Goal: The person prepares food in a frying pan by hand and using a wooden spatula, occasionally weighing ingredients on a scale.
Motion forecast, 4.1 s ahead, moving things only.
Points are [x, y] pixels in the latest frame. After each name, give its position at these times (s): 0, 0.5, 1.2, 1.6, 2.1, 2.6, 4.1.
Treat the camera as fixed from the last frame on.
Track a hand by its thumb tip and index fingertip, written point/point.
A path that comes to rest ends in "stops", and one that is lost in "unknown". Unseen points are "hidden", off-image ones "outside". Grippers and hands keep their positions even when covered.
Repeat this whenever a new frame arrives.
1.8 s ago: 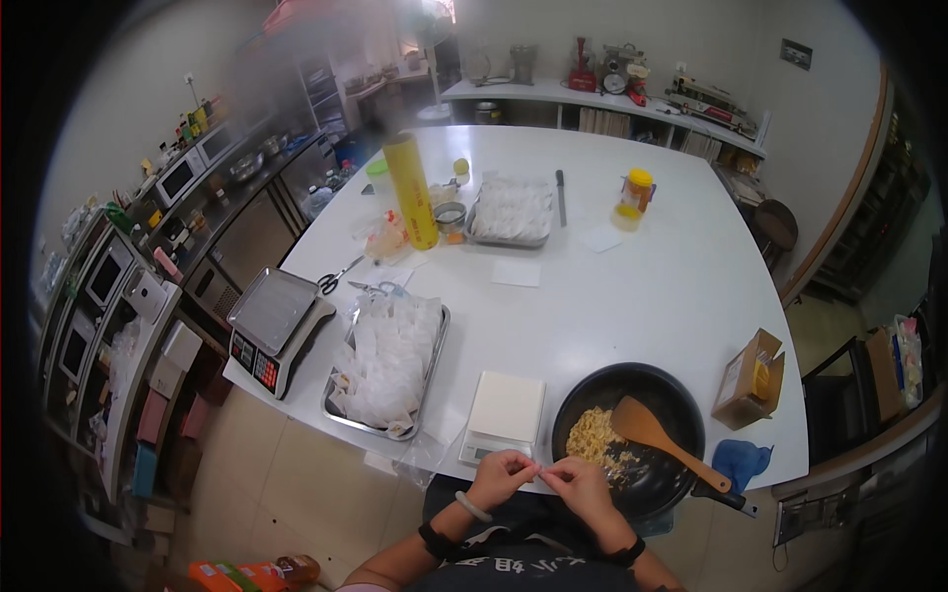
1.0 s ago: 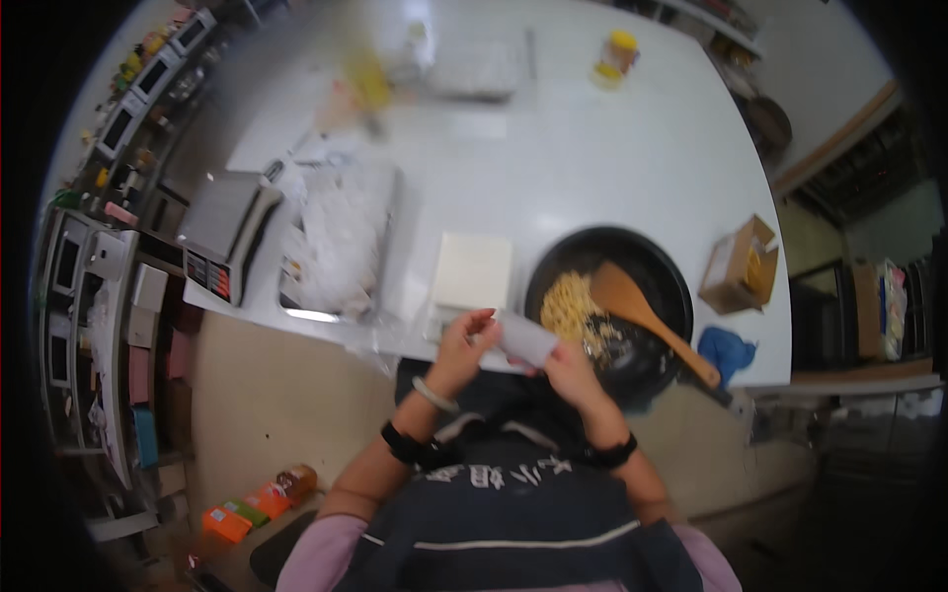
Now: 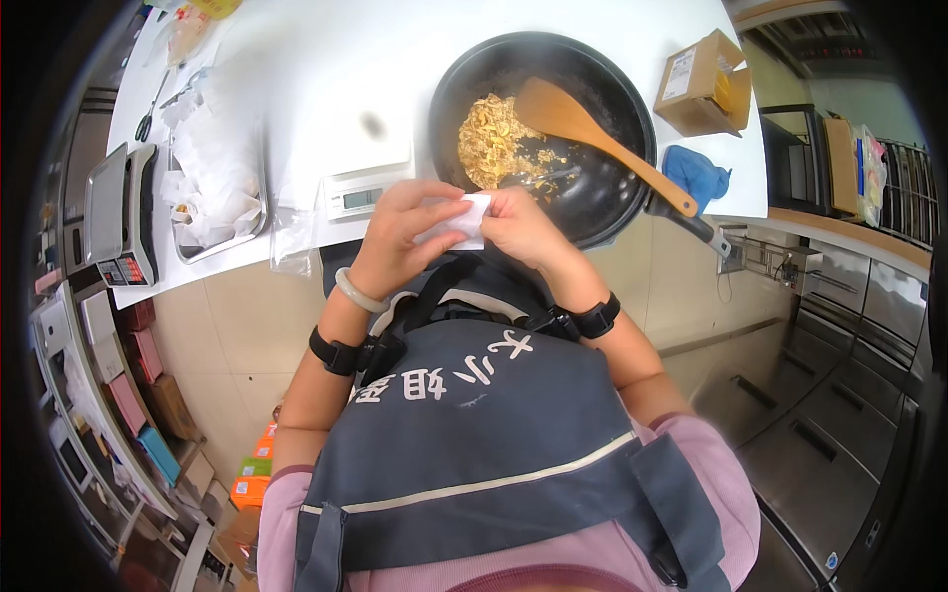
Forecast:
small white filter pouch: [465, 221] [463, 223] [438, 217] [439, 214] [439, 213] [431, 201] [525, 171]
metal spoon: [545, 172] [545, 172] [527, 181] [528, 161] [563, 178] [515, 164] [571, 169]
left hand: [458, 232]/[468, 199] [454, 225]/[464, 206] [423, 205]/[423, 199] [417, 203]/[418, 199] [418, 209]/[416, 202] [411, 205]/[407, 202] [515, 164]/[510, 159]
right hand: [464, 216]/[448, 212] [473, 218]/[462, 221] [552, 170]/[554, 160] [557, 183]/[566, 178] [594, 188]/[598, 186] [534, 171]/[537, 174] [618, 180]/[620, 174]

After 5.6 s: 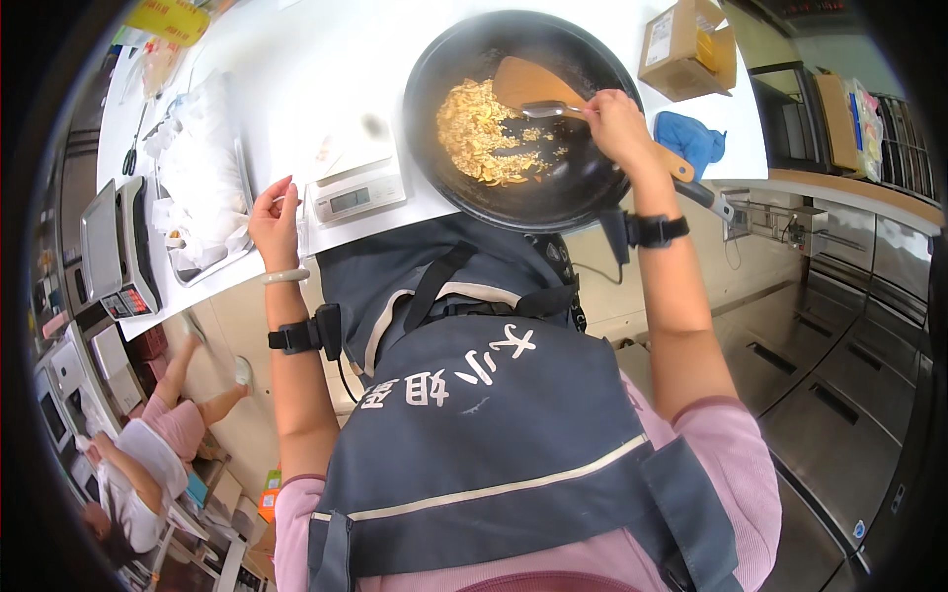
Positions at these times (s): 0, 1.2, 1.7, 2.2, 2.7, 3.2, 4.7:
small white filter pouch: [335, 148] [335, 148] [343, 145] [352, 141] [257, 208] [183, 284] hidden
wooden spatula: [563, 101] [569, 58] [537, 83] [573, 72] [590, 112] [611, 124] [585, 129]
metal spoon: [551, 110] [537, 59] [480, 103] hidden hidden hidden [525, 122]
left hand: [293, 183]/[288, 173] [431, 231]/[435, 204] [345, 138]/[330, 115] [346, 129]/[340, 114] [222, 215]/[220, 192] [155, 290]/[163, 291] [309, 230]/[291, 220]
right hand: [588, 106]/[593, 106] [576, 40]/[577, 40] [527, 85]/[530, 85] [535, 103]/[538, 100] [577, 111]/[583, 113] [620, 110]/[627, 111] [555, 135]/[556, 140]

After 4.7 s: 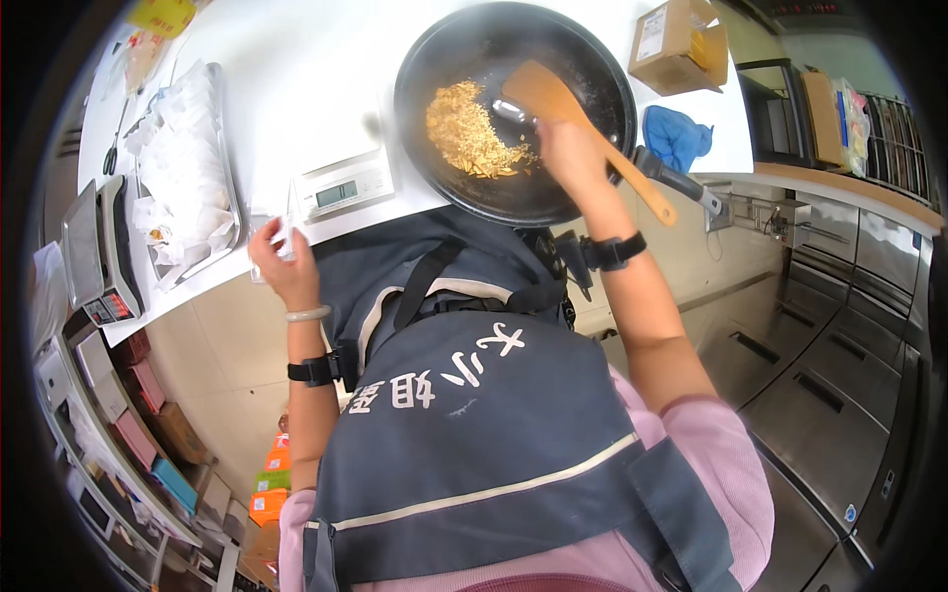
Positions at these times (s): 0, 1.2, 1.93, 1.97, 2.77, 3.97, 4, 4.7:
small white filter pouch: hidden hidden hidden hidden hidden [269, 132] [270, 139] [400, 189]
metal spoon: [515, 114] [481, 126] [516, 145] stops
left hand: [294, 226]/[275, 216] [372, 252]/[372, 241] [367, 248]/[368, 239] [367, 249]/[368, 240] [301, 221]/[285, 210] [318, 191]/[298, 186] [316, 192]/[298, 187] [369, 210]/[379, 211]
right hand: [546, 128]/[546, 133] [487, 132]/[489, 130] [559, 256]/[561, 265] [562, 252]/[565, 262] [486, 268]/[483, 252] [274, 129]/[290, 120] [273, 136]/[291, 131] [428, 179]/[428, 174]

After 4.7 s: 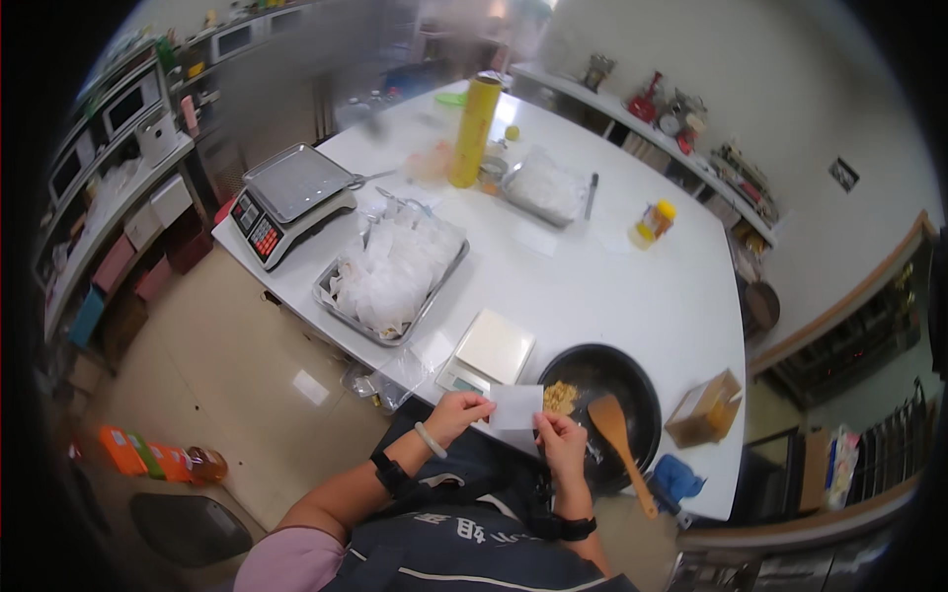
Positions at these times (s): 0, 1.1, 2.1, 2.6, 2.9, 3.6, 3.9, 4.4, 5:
small white filter pouch: [515, 407] [485, 440] [499, 445] [495, 451] [493, 452] [485, 444] [480, 448] [505, 457] [485, 456]
left hand: [491, 403]/[491, 409] [474, 433]/[481, 430] [491, 439]/[481, 428] [487, 444]/[479, 444] [490, 452]/[482, 448] [483, 435]/[480, 431] [474, 432]/[463, 436] [502, 455]/[525, 436] [482, 427]/[488, 410]
right hand: [536, 412]/[534, 411] [508, 441]/[505, 434] [496, 444]/[501, 453] [495, 446]/[500, 449] [491, 449]/[496, 434] [490, 447]/[484, 437] [485, 455]/[480, 458] [506, 458]/[497, 457] [498, 459]/[496, 463]

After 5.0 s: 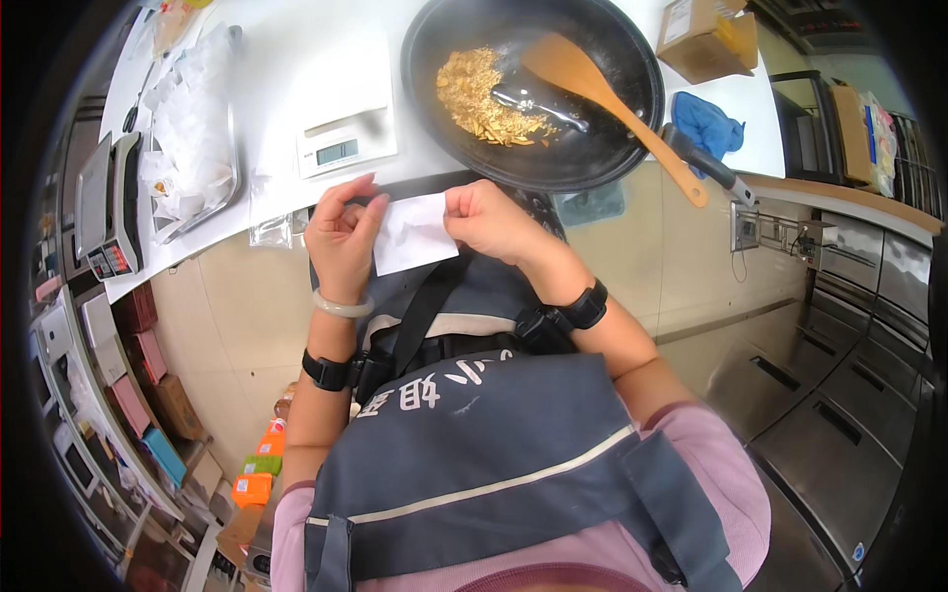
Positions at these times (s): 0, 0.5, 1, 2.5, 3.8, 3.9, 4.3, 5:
small white filter pouch: [413, 232] [429, 231] [404, 214] hidden [470, 111] [488, 111] [494, 114] [448, 74]
metal spoon: [530, 105] [530, 105] [512, 98] [535, 136] [546, 84] [554, 88] [551, 112] [563, 103]
left hand: [380, 200]/[371, 173] [427, 230]/[429, 209] [386, 207]/[379, 200] unknown
right hand: [437, 220]/[436, 229] [435, 217]/[414, 206] [521, 109]/[525, 91] [563, 133]/[564, 133] [583, 90]/[575, 93] [592, 97]/[582, 98] [589, 112]/[590, 109] [596, 106]/[607, 108]

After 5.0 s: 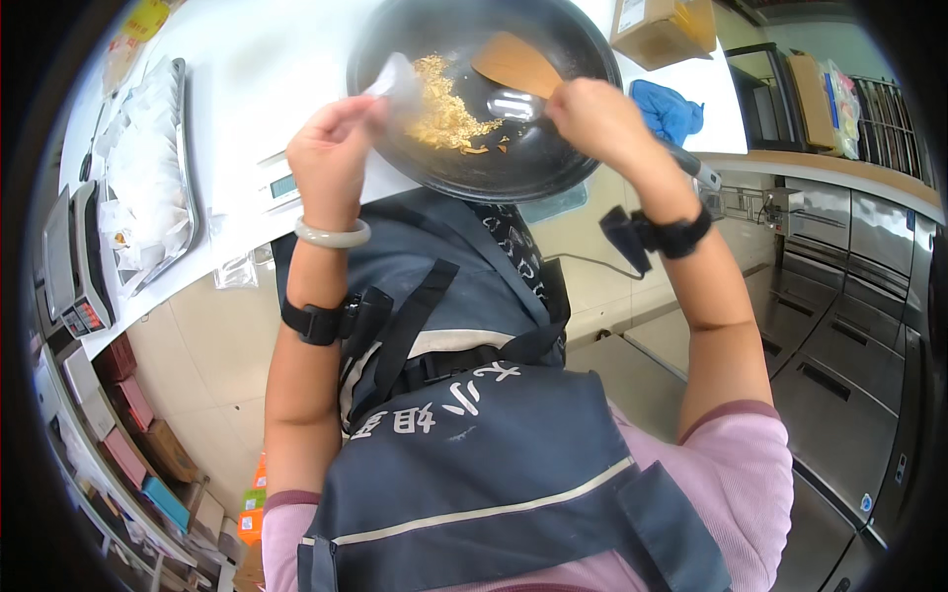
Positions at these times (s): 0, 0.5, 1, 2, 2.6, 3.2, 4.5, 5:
small white filter pouch: [397, 89] [389, 103] [437, 106] [271, 123] [272, 143] [257, 129] [388, 101] [425, 107]
metal spoon: [518, 105] [484, 118] [502, 93] [514, 121] [482, 116] [496, 119] [492, 134] [494, 120]
left hand: [379, 102]/[374, 94] [364, 121]/[363, 112] [417, 112]/[413, 106] [264, 109]/[254, 108] [231, 148]/[226, 143] [265, 107]/[256, 97] [360, 105]/[359, 101] [399, 109]/[395, 105]
right hand: [553, 106]/[564, 107] [510, 119]/[514, 117] [549, 96]/[552, 97] [546, 125]/[547, 127] [505, 116]/[507, 117] [521, 125]/[523, 132] [519, 136]/[520, 135] [530, 123]/[527, 127]

